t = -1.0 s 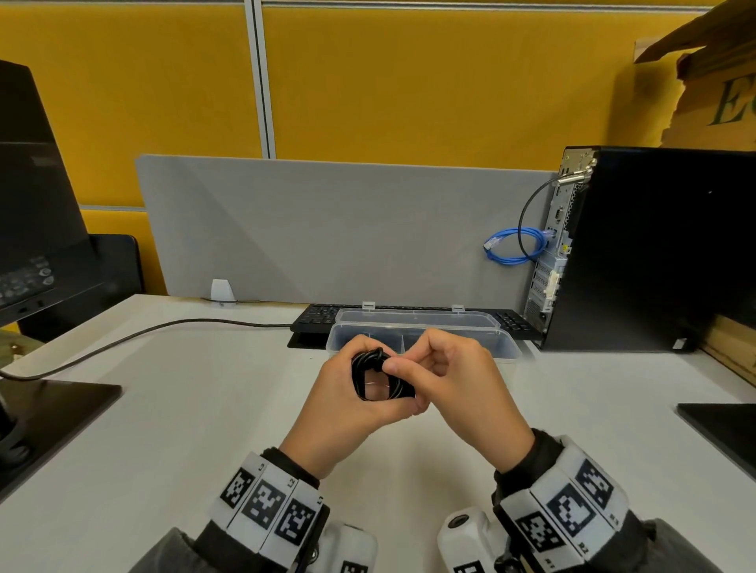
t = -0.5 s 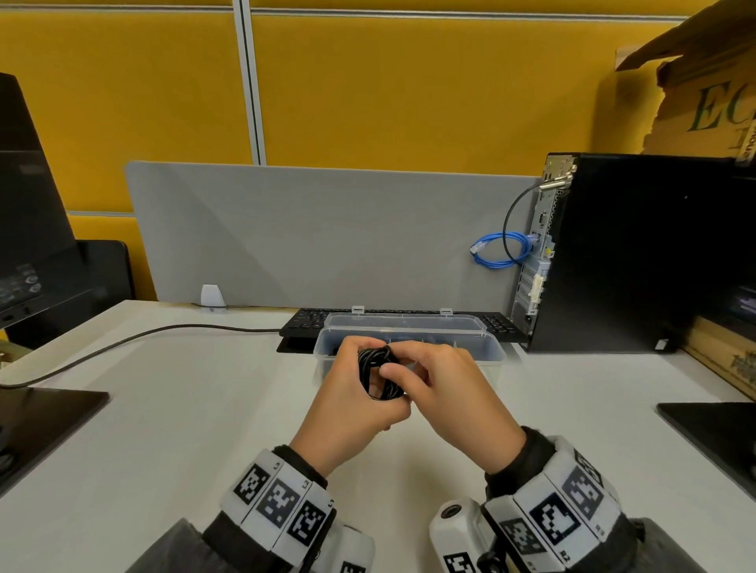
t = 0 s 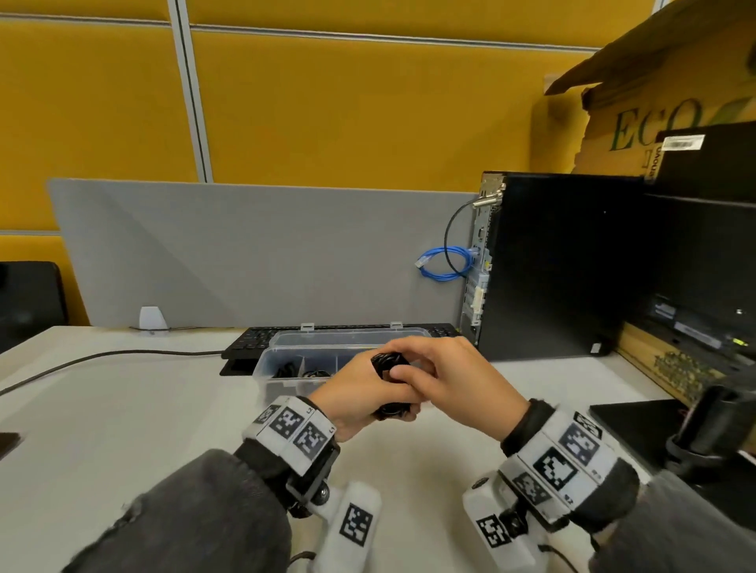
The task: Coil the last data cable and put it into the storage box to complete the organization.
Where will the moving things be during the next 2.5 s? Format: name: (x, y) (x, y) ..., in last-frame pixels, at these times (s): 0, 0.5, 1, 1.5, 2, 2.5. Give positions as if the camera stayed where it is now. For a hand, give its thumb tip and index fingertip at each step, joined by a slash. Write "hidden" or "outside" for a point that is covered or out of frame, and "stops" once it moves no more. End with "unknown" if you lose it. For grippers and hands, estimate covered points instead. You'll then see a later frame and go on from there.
coiled black data cable: (391, 384) (423, 355) (418, 359) (426, 379) stops
left hand: (423, 402)/(431, 380) (438, 364)/(444, 345) (413, 380)/(413, 357) (412, 383)/(416, 370) (411, 374)/(412, 370) (313, 361)/(312, 342)
right hand: (390, 365)/(373, 346) (419, 345)/(404, 328) (420, 345)/(413, 340) (420, 362)/(424, 353) (424, 381)/(430, 377) (419, 379)/(429, 374)

